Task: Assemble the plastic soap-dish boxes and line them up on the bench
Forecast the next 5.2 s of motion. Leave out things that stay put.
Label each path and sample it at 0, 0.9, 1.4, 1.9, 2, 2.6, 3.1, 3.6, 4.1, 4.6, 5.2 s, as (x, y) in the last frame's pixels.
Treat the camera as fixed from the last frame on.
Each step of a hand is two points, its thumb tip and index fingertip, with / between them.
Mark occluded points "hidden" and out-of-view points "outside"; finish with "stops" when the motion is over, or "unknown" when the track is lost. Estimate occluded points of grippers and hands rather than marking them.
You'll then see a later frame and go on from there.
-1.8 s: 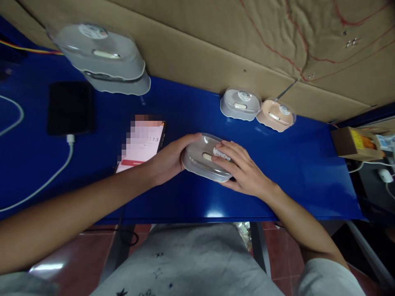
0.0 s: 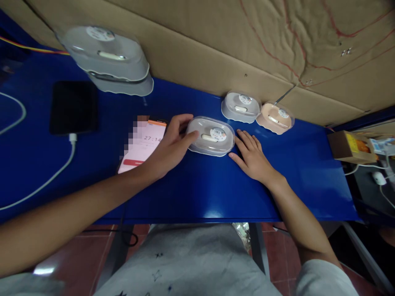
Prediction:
clear soap-dish lid with sticker: (210, 134) (212, 135) (211, 133) (203, 122) (202, 119) (220, 140) (249, 119) (217, 170) (216, 153) (239, 134) (240, 133)
gray slotted soap-dish tray: (210, 138) (212, 139) (211, 137) (204, 126) (203, 124) (220, 146) (248, 123) (217, 175) (216, 158) (217, 162) (213, 156)
clear soap-dish lid with sticker: (241, 105) (241, 105) (241, 105) (241, 105) (239, 104) (248, 117) (287, 160) (297, 125) (254, 112) stops
gray slotted soap-dish tray: (241, 109) (241, 109) (241, 109) (241, 109) (238, 109) (246, 122) (284, 163) (293, 129) (252, 116) stops
left hand: (198, 133)/(195, 118) (205, 151)/(213, 134) (204, 148)/(211, 131) (195, 136)/(201, 129) (195, 134)/(200, 126) (208, 155)/(217, 149) (237, 142)/(246, 125) (198, 180)/(211, 174) (211, 173)/(218, 152) (205, 179)/(219, 140) (211, 164)/(206, 126)
right hand: (229, 155)/(229, 135) (234, 145)/(238, 128) (235, 144)/(243, 124) (236, 132)/(245, 110) (235, 127)/(244, 105) (249, 138)/(251, 116) (292, 180)/(294, 165) (298, 140)/(299, 129) (223, 177)/(221, 147) (239, 150)/(242, 130) (222, 173)/(217, 159)

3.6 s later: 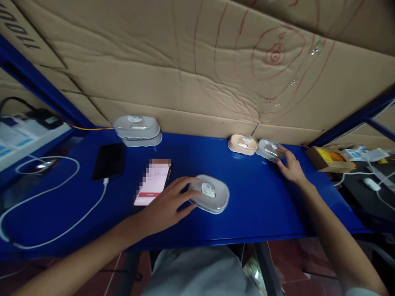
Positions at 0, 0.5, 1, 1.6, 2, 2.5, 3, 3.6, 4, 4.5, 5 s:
clear soap-dish lid with sticker: (209, 192) (208, 179) (224, 162) stops
gray slotted soap-dish tray: (209, 196) (208, 182) (209, 186) (206, 182) (206, 182) (208, 189) (208, 190) (206, 195) (205, 194) (205, 195) (214, 183)
cream soap-dish base: hidden hidden (209, 186) (207, 184) (206, 184) hidden hidden hidden hidden hidden (208, 197)
clear soap-dish lid with sticker: (270, 148) (235, 144) stops
gray slotted soap-dish tray: (270, 151) (234, 147) stops
left hand: (195, 202)/(204, 195) (205, 196)/(209, 178) (202, 203)/(208, 169) (204, 188)/(198, 160) (208, 196)/(204, 166) (209, 206)/(215, 176) (205, 209)/(211, 183) (204, 212)/(212, 186) (205, 210)/(212, 183) (205, 211)/(213, 179) (202, 205)/(200, 165)
right hand: (274, 159)/(274, 150) (215, 198)/(210, 173) (226, 174)/(226, 159) (215, 196)/(209, 184) (214, 198)/(208, 184) (212, 202)/(207, 192) (210, 207)/(206, 193) (210, 210)/(206, 197) (207, 209)/(204, 197) (207, 214)/(204, 200) (220, 194)/(218, 186)

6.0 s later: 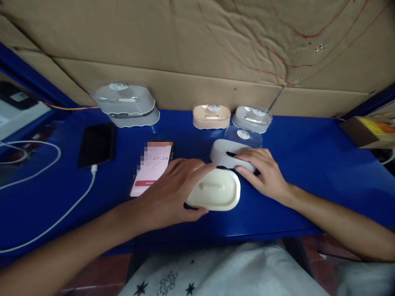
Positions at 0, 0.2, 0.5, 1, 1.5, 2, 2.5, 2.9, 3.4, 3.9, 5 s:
clear soap-dish lid with sticker: (243, 136) (243, 136) (243, 136) (243, 136) (239, 141) (223, 174) (221, 184) (224, 183) (254, 162) (297, 127) (238, 115)
gray slotted soap-dish tray: (230, 155) (226, 158) (232, 156) (212, 178) (213, 172) (217, 177) (218, 182) (222, 185) (253, 166) (296, 130) (238, 120)
cream soap-dish base: (213, 190) (219, 210) (218, 195) (213, 180) (213, 173) hidden hidden hidden hidden hidden hidden
clear soap-dish lid with sticker: (212, 114) (212, 114) (212, 114) (212, 114) (212, 114) (212, 114) (212, 114) (212, 114) (212, 114) (213, 115) (225, 174)
peach slotted soap-dish tray: (212, 118) (212, 118) (212, 118) (212, 118) (212, 118) (212, 118) (212, 118) (212, 118) (212, 118) (213, 120) (225, 184)
left hand: (205, 206)/(216, 166) (208, 232)/(225, 185) (210, 217)/(214, 168) (210, 195)/(194, 147) (202, 167)/(204, 155) (201, 163)/(209, 155) (202, 172)/(214, 158) (204, 174)/(215, 161) (205, 175)/(213, 162) (211, 138)/(212, 116) (212, 205)/(210, 151)
right hand: (235, 171)/(233, 161) (231, 175)/(225, 165) (242, 172)/(235, 161) (226, 205)/(216, 186) (239, 157)/(238, 138) (233, 196)/(228, 163) (230, 214)/(222, 189) (233, 215)/(225, 178) (259, 182)/(253, 156) (296, 136)/(295, 121) (240, 192)/(227, 169)

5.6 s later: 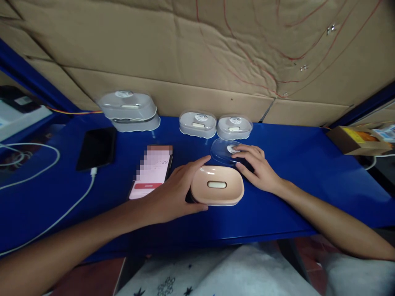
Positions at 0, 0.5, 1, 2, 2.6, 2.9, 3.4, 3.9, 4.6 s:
clear soap-dish lid with sticker: (227, 151) (231, 144) (231, 144) (231, 144) (230, 145) (214, 173) (214, 174) (211, 178) (212, 178)
peach slotted soap-dish tray: (217, 185) (226, 174) (224, 166) (207, 177) stops
cream soap-dish base: (217, 186) (218, 194) (209, 195) (207, 177) (209, 177) hidden hidden hidden hidden
left hand: (207, 207)/(208, 158) (209, 206)/(207, 156) (199, 179)/(202, 166) (199, 164)/(213, 163) (194, 160)/(206, 162) (194, 158)/(207, 159) (193, 156)/(201, 153) stops
right hand: (238, 167)/(231, 158) (235, 189)/(231, 178) (233, 187)/(229, 173) (220, 204)/(208, 181) (240, 158)/(235, 144) (231, 190)/(222, 170) (231, 195)/(221, 180) (233, 196)/(220, 187) (231, 196)/(219, 192)

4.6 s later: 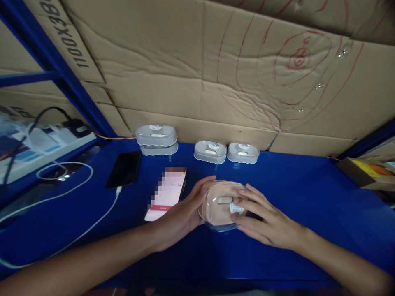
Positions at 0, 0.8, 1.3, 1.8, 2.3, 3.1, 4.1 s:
clear soap-dish lid with sticker: (210, 150) (210, 150) (213, 153) (227, 208) (224, 208) (248, 172) (248, 172)
gray slotted soap-dish tray: (210, 154) (210, 154) (213, 157) (226, 212) (223, 212) (223, 213) (247, 195)
clear soap-dish lid with sticker: (225, 205) (236, 197) (286, 166) (266, 157) stops
peach slotted soap-dish tray: (223, 204) (235, 200) (285, 169) (264, 160) stops
left hand: (208, 185)/(216, 178) (211, 190)/(216, 175) (209, 165)/(214, 153) (207, 221)/(229, 205) (212, 234)/(217, 186) (211, 237)/(212, 186) (206, 255)/(228, 231)
right hand: (242, 226)/(230, 220) (246, 216)/(237, 200) (294, 174)/(286, 165) (272, 169)/(267, 154) (234, 240)/(220, 206) (238, 242)/(223, 215) (248, 209)/(246, 197)

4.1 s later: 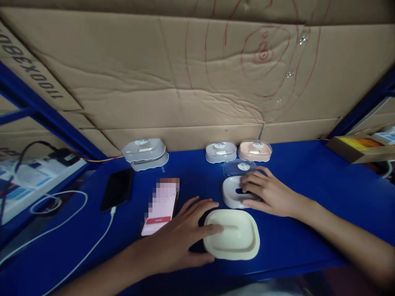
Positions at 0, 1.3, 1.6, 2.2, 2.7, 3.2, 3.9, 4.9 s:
clear soap-dish lid with sticker: (240, 168) (240, 168) (234, 171) (218, 203) (215, 199) (219, 200) (300, 160) (262, 151)
gray slotted soap-dish tray: (239, 192) (216, 207) (217, 207) (214, 205) (212, 202) (216, 202) (300, 164) (262, 155)
cream soap-dish base: (231, 234) (217, 207) (218, 207) hidden hidden hidden hidden hidden
left hand: (208, 258)/(225, 231) (205, 205)/(204, 188) (203, 199)/(208, 190) (203, 193)/(211, 188) (201, 190)/(209, 186) (205, 194)/(210, 186) (212, 231)/(222, 223) (157, 169)/(148, 163)
right hand: (242, 206)/(240, 194) (238, 198)/(230, 178) (243, 180)/(236, 168) (236, 224)/(223, 208) (234, 220)/(218, 200) (237, 219)/(221, 204) (295, 163)/(297, 153) (254, 177)/(244, 164)

